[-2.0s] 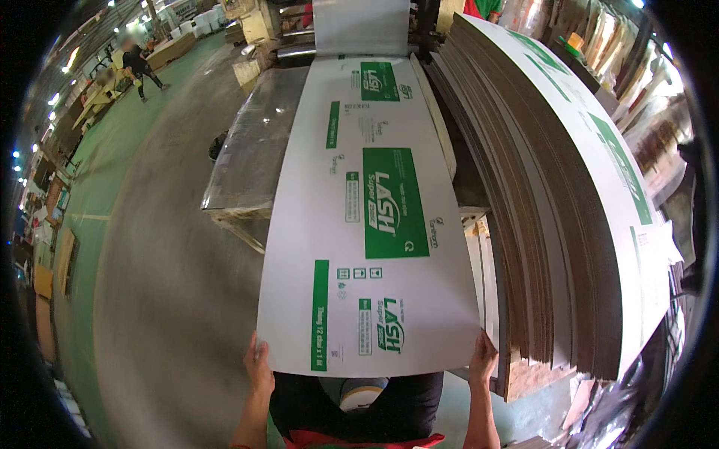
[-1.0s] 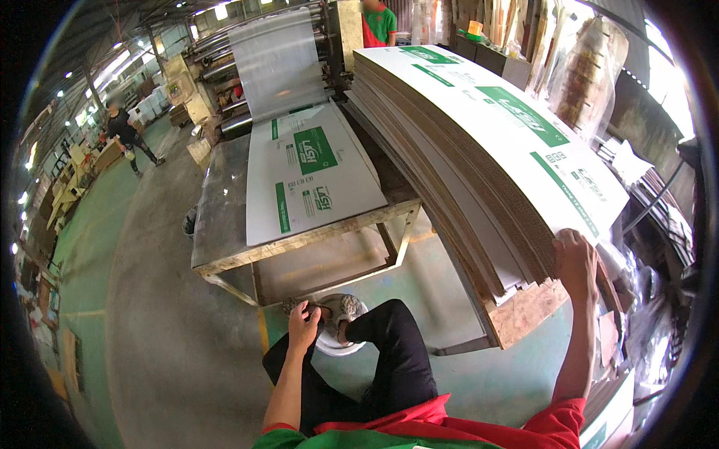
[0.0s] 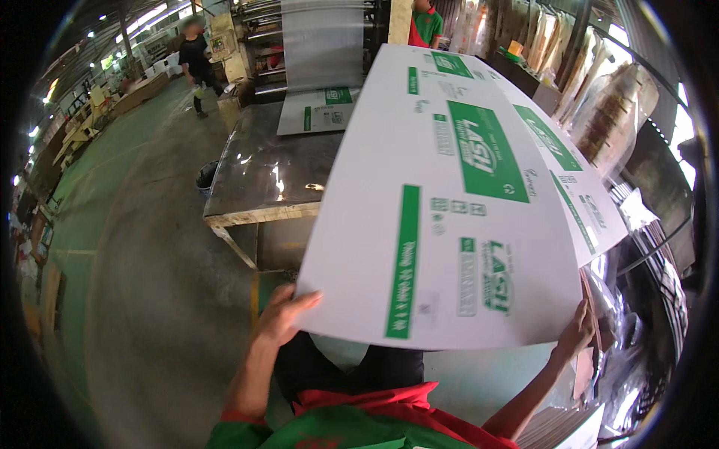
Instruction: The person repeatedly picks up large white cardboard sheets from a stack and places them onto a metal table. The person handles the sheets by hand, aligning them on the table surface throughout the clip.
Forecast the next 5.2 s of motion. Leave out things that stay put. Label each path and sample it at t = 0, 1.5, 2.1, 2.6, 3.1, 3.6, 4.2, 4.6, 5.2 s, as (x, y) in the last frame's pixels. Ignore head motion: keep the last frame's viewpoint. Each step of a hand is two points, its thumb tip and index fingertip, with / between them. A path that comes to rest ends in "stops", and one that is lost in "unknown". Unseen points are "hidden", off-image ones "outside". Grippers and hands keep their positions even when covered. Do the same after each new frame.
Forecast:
white cardboard sheet with green print: (455, 157) (353, 143) (346, 114) (346, 114) (346, 114) (346, 114) hidden hidden hidden
white cardboard sheet with green print: (556, 152) (556, 152) (556, 152) (509, 144) (358, 159) (367, 229) (372, 179) (367, 152) (373, 144)
left hand: (318, 292)/(325, 289) (277, 247)/(267, 247) (341, 254)/(328, 243) (469, 238)/(474, 238) (252, 320)/(251, 304) (302, 398)/(293, 387) (297, 318)/(289, 315) (305, 266)/(286, 265) (395, 300)/(379, 289)
right hand: (584, 300)/(580, 302) (432, 238)/(440, 226) (558, 252)/(575, 235) (616, 267)/(626, 254) (527, 271)/(528, 251) (506, 341)/(506, 330) (480, 278)/(479, 274) (515, 236)/(525, 214) (610, 236)/(611, 227)

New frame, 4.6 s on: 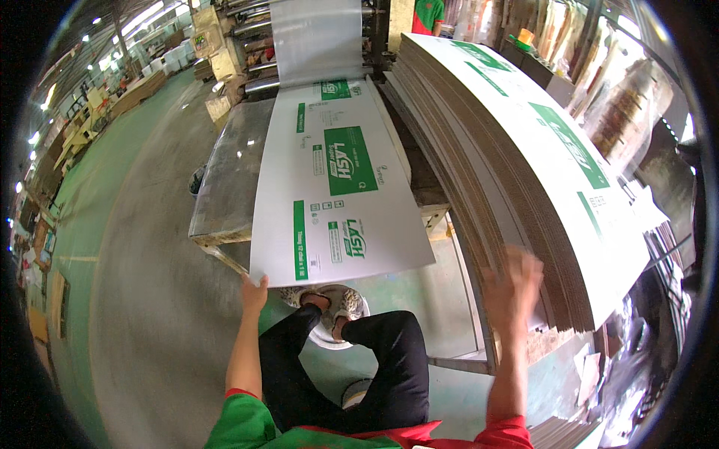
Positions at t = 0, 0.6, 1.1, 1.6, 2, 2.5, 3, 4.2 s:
white cardboard sheet with green print: (331, 163) (278, 217) (278, 217) (278, 217) (278, 217) hidden hidden hidden
white cardboard sheet with green print: (545, 144) (545, 144) (515, 215) (334, 254) (328, 289) (340, 246) (338, 169) (284, 179)
white cardboard sheet with green print: hidden hidden (548, 149) (548, 149) (548, 149) (548, 149) (548, 149) (493, 188)
left hand: (266, 276)/(248, 272) (354, 327)/(340, 311) (409, 364)/(418, 347) (253, 385)/(245, 371) (265, 408)/(247, 387) (267, 360)/(254, 348) (267, 264)/(257, 257) (362, 368)/(373, 347)
right hand: (495, 275)/(510, 252) (601, 290)/(605, 280) (628, 356)/(635, 346) (501, 349)/(506, 331) (469, 371)/(473, 358) (468, 338)/(469, 330) (436, 264)/(443, 249) (616, 350)/(635, 342)

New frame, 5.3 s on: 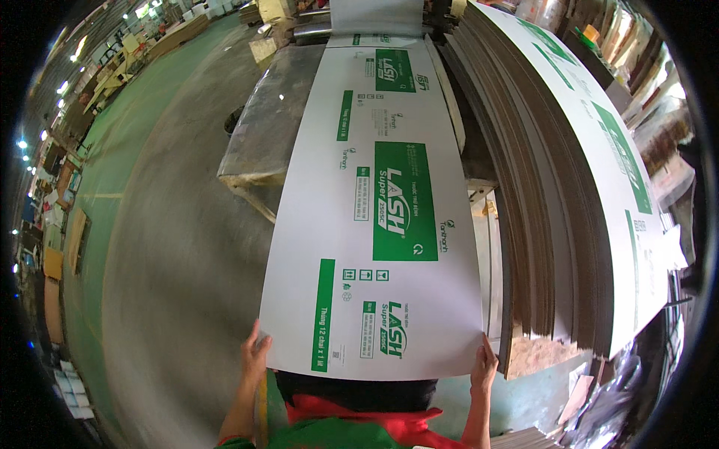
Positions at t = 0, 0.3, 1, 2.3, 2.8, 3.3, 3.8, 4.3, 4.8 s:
white cardboard sheet with green print: (376, 196) (378, 178) (372, 109) (372, 109) (372, 109) hidden hidden hidden hidden
white cardboard sheet with green print: (598, 152) (598, 152) (598, 152) (418, 206) (373, 267) (385, 188) (387, 132) (385, 124) (385, 124)
white cardboard sheet with green print: hidden hidden hidden (605, 162) (605, 162) (605, 162) (605, 162) (605, 162) (578, 178)
left hand: (268, 342)/(259, 324) (261, 327)/(250, 313) (304, 235)/(285, 229) (302, 351)/(305, 339) (291, 380)/(287, 384) (295, 298)/(289, 309) (299, 221)/(290, 227) (372, 282)/(358, 267) (474, 350)/(495, 337)
right hand: (483, 352)/(487, 338) (487, 338)/(489, 325) (597, 314)/(631, 303) (542, 345)/(547, 336) (486, 376)/(491, 361) (486, 303)/(489, 292) (490, 251)/(499, 233) (592, 348)/(607, 339) (504, 409)/(520, 398)

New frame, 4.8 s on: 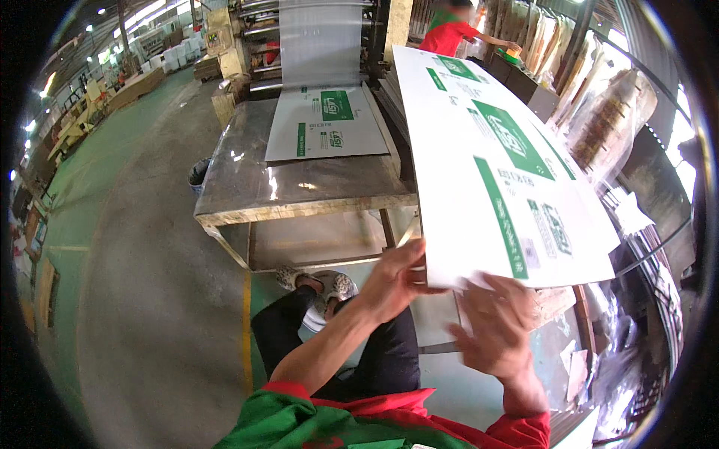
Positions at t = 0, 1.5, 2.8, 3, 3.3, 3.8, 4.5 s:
white cardboard sheet with green print: (494, 146) (335, 191) (298, 112) (298, 112) (298, 112) (298, 112) hidden
white cardboard sheet with green print: (567, 168) (567, 168) (521, 130) (499, 146) (427, 178) (318, 226) (337, 187)
left hand: (421, 236)/(443, 242) (256, 317)/(242, 312) (387, 266)/(389, 263) (447, 227)/(461, 232) (288, 317)/(293, 318) (237, 366)/(229, 351) (251, 320)/(245, 315)
right hand: (488, 316)/(497, 291) (444, 299)/(447, 287) (580, 240)/(580, 228) (506, 327)/(509, 303) (565, 335)/(557, 336) (454, 336)/(453, 323) (449, 294)/(447, 289)

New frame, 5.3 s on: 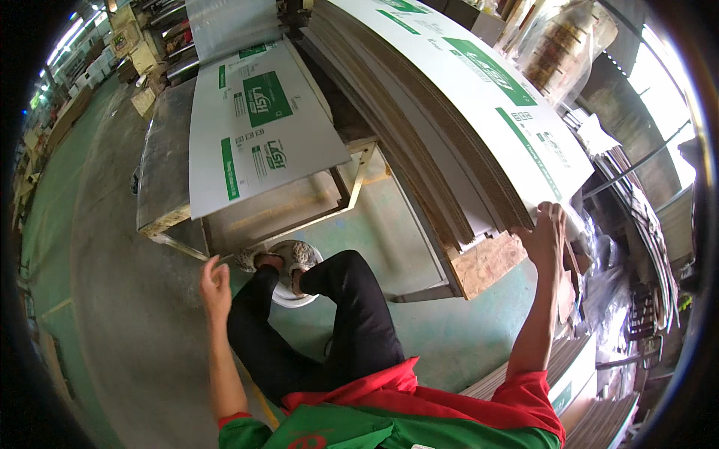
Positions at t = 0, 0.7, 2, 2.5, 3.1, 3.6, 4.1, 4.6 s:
white cardboard sheet with green print: (477, 81) (470, 67) (266, 213) (253, 141) (246, 145) stops
white cardboard sheet with green print: hidden hidden (474, 87) (474, 87) (474, 87) (474, 87) (474, 87) (481, 212)
left hand: (225, 265)/(217, 258) (362, 221)/(393, 218) (246, 387)/(243, 387) (208, 265)/(211, 274) (298, 300)/(282, 286) (318, 304)/(303, 289) (327, 300)/(313, 284) (467, 209)/(462, 207)
right hand: (521, 224)/(543, 203) (532, 193)/(528, 178) (440, 309)/(440, 298) (389, 199)/(391, 198) (524, 261)/(544, 245) (524, 262)/(536, 249) (538, 262)/(548, 248) (493, 307)/(498, 285)

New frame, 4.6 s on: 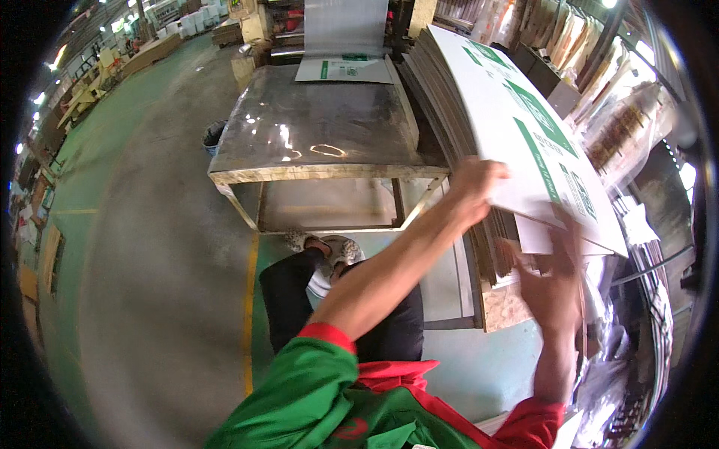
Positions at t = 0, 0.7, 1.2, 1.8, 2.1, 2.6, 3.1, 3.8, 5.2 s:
white cardboard sheet with green print: (522, 123) (350, 142) (348, 138) (341, 212) (341, 212) (341, 212) (341, 212) hidden hidden
white cardboard sheet with green print: hidden (537, 159) (537, 159) (537, 159) (555, 339) (387, 338) (326, 321) (347, 248) (383, 364)
white cardboard sheet with green print: hidden hidden hidden hidden (557, 214) (557, 214) (557, 214) (557, 214) (564, 257)
left hand: (514, 158)/(511, 170) (251, 259)/(251, 264) (268, 209)/(265, 217) (408, 344)/(404, 331) (481, 382)/(483, 350) (259, 427)/(255, 405) (266, 434)/(252, 416) (264, 355)/(250, 342) (437, 419)/(468, 402)
right hand: (525, 262)/(532, 236) (444, 273)/(446, 274) (428, 229)/(431, 229) (512, 368)/(527, 356) (483, 419)/(485, 411) (486, 425)/(488, 412) (439, 405)/(447, 387) (449, 346)/(451, 335) outside/(489, 448)

